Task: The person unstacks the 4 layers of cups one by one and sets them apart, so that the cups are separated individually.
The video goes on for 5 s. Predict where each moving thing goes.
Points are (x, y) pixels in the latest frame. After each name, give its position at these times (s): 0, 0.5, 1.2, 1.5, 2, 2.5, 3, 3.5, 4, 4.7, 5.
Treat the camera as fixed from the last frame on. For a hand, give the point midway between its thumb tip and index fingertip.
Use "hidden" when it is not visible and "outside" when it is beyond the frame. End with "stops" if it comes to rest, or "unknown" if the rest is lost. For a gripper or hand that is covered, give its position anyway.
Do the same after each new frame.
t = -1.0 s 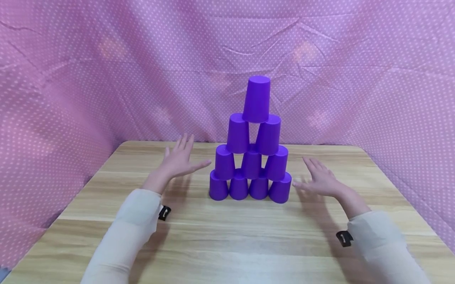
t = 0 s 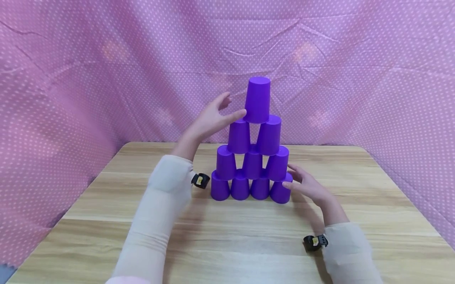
purple plastic cup: (257, 100) (257, 100) (257, 100) (257, 100) (250, 92) (213, 87) (184, 110) (175, 139) (169, 161) (160, 165) (161, 158)
left hand: (233, 100) (248, 90) (255, 93) (255, 93) (247, 84) (208, 81) (178, 104) (170, 133) (163, 156) (155, 159) (155, 153)

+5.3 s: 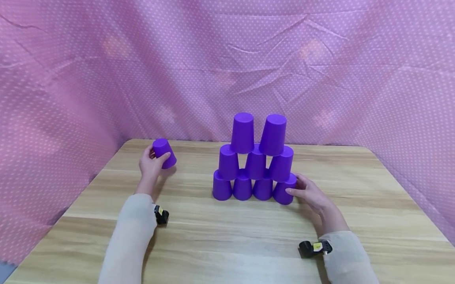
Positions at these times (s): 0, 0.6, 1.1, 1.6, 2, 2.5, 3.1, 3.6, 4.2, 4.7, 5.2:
left hand: (159, 148) (158, 146) (158, 145) (162, 149) (163, 149) (157, 147) (157, 150) (163, 151) (191, 148) (217, 138) (234, 128)

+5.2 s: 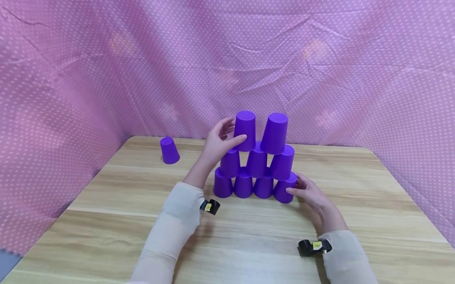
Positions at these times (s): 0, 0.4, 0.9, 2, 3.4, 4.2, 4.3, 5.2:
purple plastic cup: (245, 131) (245, 131) (245, 131) (223, 136) (180, 168) (153, 170) (151, 168) (140, 158)
left hand: (235, 127) (240, 123) (243, 124) (219, 130) (175, 162) (147, 163) (145, 161) (136, 152)

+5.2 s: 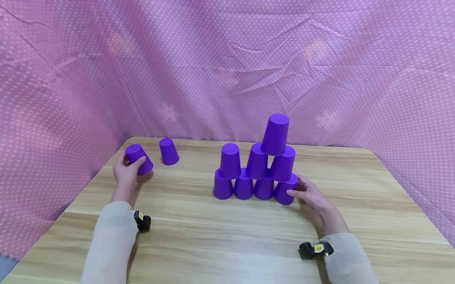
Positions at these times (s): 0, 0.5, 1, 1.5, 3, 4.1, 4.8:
left hand: (135, 153) (131, 151) (132, 151) (132, 153) (127, 156) (145, 153) (175, 150)

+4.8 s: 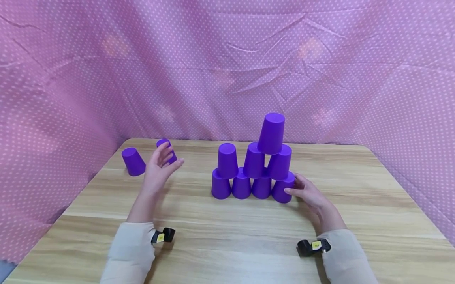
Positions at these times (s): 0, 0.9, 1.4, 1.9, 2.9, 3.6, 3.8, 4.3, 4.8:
purple plastic cup: (272, 133) (272, 133) (272, 133) (272, 133) (271, 133) (269, 132) (266, 134) (251, 145) (228, 158)
left hand: (172, 151) (210, 134) (240, 125) (260, 124) (269, 127) (265, 127) (262, 129) (246, 140) (223, 154)

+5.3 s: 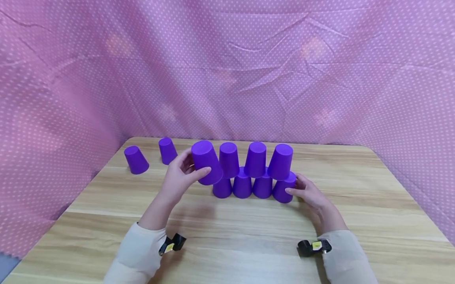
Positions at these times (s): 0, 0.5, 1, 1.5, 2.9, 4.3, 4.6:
purple plastic cup: (207, 163) (166, 163) (131, 169) (112, 171) (104, 174) stops
left hand: (201, 158) (161, 159) (125, 167) (108, 166) (97, 171) (90, 164) (96, 160)

